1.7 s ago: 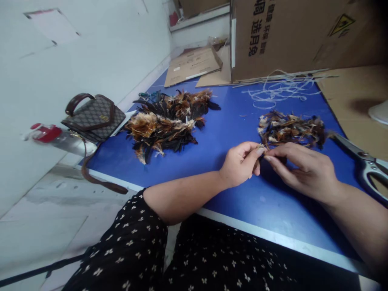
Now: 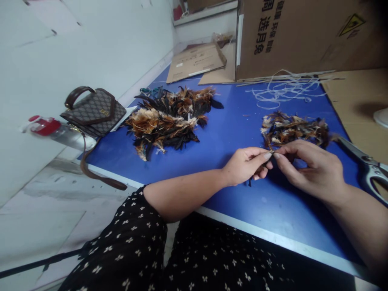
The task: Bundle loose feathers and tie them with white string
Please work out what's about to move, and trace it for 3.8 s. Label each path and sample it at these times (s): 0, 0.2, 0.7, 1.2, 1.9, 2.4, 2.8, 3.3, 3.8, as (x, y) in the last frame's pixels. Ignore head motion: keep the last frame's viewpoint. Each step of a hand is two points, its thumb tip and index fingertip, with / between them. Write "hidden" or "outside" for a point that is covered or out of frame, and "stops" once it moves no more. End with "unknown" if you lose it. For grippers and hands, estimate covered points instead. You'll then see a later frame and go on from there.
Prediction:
small bunch of brown and black feathers: (264, 160) (265, 159) (263, 157) (264, 157) (245, 145) (265, 159) (268, 160) (275, 158) hidden
left hand: (277, 152)/(271, 162) (281, 153)/(271, 163) (272, 150)/(267, 160) (271, 151)/(270, 159) (250, 133)/(255, 141) (282, 153)/(267, 162) (282, 155)/(268, 165) (277, 154)/(272, 164) (266, 142)/(261, 143)
right hand: (276, 156)/(276, 158) (275, 157)/(275, 157) (273, 160)/(266, 144) (277, 156)/(273, 141) (280, 152)/(280, 154) (275, 156)/(274, 157) (274, 160)/(265, 146) (286, 149)/(284, 154) unknown

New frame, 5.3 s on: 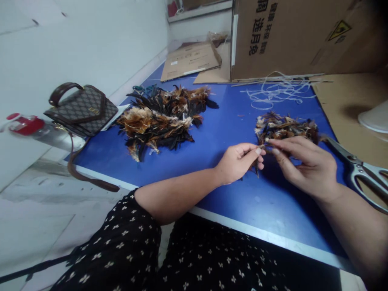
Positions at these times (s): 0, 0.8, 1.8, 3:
small bunch of brown and black feathers: (256, 160) (250, 150) (257, 153) (253, 152)
left hand: (263, 149)/(262, 154) (255, 141)/(256, 147) (263, 147)/(266, 153) (260, 143)/(260, 149)
right hand: (275, 152)/(268, 143) (272, 146)/(272, 148) (261, 155)/(265, 156) (260, 162)/(253, 154)

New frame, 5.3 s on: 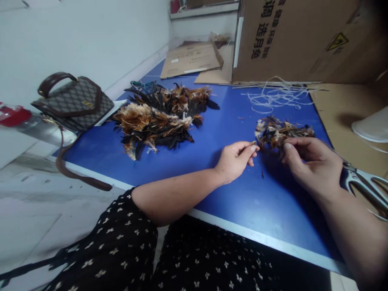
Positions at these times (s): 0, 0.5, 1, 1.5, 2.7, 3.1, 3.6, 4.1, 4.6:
small bunch of brown and black feathers: (249, 150) (251, 160) (248, 156) (250, 160) (253, 167) (250, 166) (251, 167) (247, 160) (246, 157)
left hand: (257, 145)/(258, 149) (265, 146)/(265, 150) (261, 141)/(260, 146) (265, 146)/(263, 151) (269, 157)/(265, 162) (267, 154)/(262, 161) (264, 154)/(262, 160) (256, 146)/(257, 152) (256, 144)/(256, 148)
right hand: (285, 144)/(284, 143) (269, 153)/(270, 145) (269, 156)/(268, 139) (277, 149)/(273, 145) (268, 157)/(267, 159) (268, 157)/(263, 149) (271, 157)/(263, 150) (263, 156)/(259, 149) (276, 149)/(274, 143)

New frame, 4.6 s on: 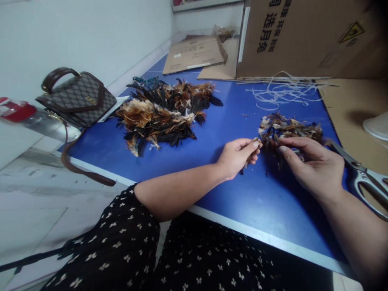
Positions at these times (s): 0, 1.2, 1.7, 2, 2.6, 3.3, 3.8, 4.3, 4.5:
small bunch of brown and black feathers: (250, 155) (253, 159) (255, 165) (257, 165) (254, 158) (257, 157) (266, 156) (262, 158) (263, 159)
left hand: (260, 141)/(261, 146) (268, 142)/(264, 149) (277, 153)/(270, 160) (274, 152)/(271, 157) (265, 141)/(264, 147) (268, 143)/(268, 145) (275, 152)/(273, 155) (272, 151)/(268, 157) (281, 157)/(271, 160)
right hand: (281, 147)/(279, 141) (290, 154)/(281, 153) (275, 160)/(271, 156) (283, 150)/(283, 151) (282, 152)/(280, 157) (273, 154)/(270, 159) (262, 164)/(270, 174) (270, 159)/(271, 157) (274, 156)/(273, 155)

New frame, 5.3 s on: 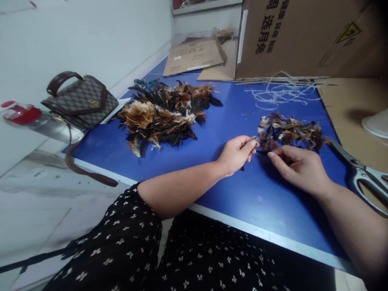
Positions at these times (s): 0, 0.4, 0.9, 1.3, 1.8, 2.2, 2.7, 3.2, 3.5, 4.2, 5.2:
left hand: (257, 141)/(258, 146) (257, 141)/(258, 146) (258, 141)/(259, 146) (258, 141)/(259, 147) (258, 142)/(259, 147) (258, 142)/(259, 148) (259, 142)/(259, 148) (259, 142)/(259, 148) (259, 142)/(259, 148) (264, 144)/(263, 150) (256, 134)/(257, 141)
right hand: (266, 157)/(272, 162) (309, 148)/(274, 170) (346, 132)/(285, 121) (347, 135)/(292, 117) (358, 134)/(296, 122) (306, 137)/(291, 136) (356, 127)/(285, 128) (354, 127)/(292, 117) (350, 127)/(291, 118) unknown

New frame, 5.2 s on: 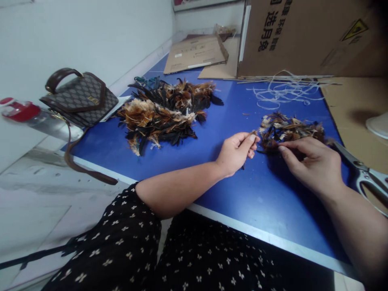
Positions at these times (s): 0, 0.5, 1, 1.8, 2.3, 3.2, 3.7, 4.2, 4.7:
small bunch of brown and black feathers: (250, 147) (249, 146) (252, 155) (255, 161) (258, 163) (255, 170) (259, 169) (250, 152) (248, 150)
left hand: (258, 134)/(259, 141) (253, 134)/(256, 140) (264, 139)/(263, 147) (268, 147)/(267, 154) (275, 157)/(271, 163) (274, 158)/(270, 164) (290, 166)/(278, 172) (259, 140)/(261, 149) (251, 136)/(254, 142)
right hand: (280, 148)/(277, 146) (279, 149)/(278, 149) (270, 161)/(270, 163) (277, 153)/(276, 156) (274, 155)/(273, 158) (274, 160)/(263, 151) (276, 158)/(274, 163) (267, 155)/(262, 148) (274, 151)/(271, 148)

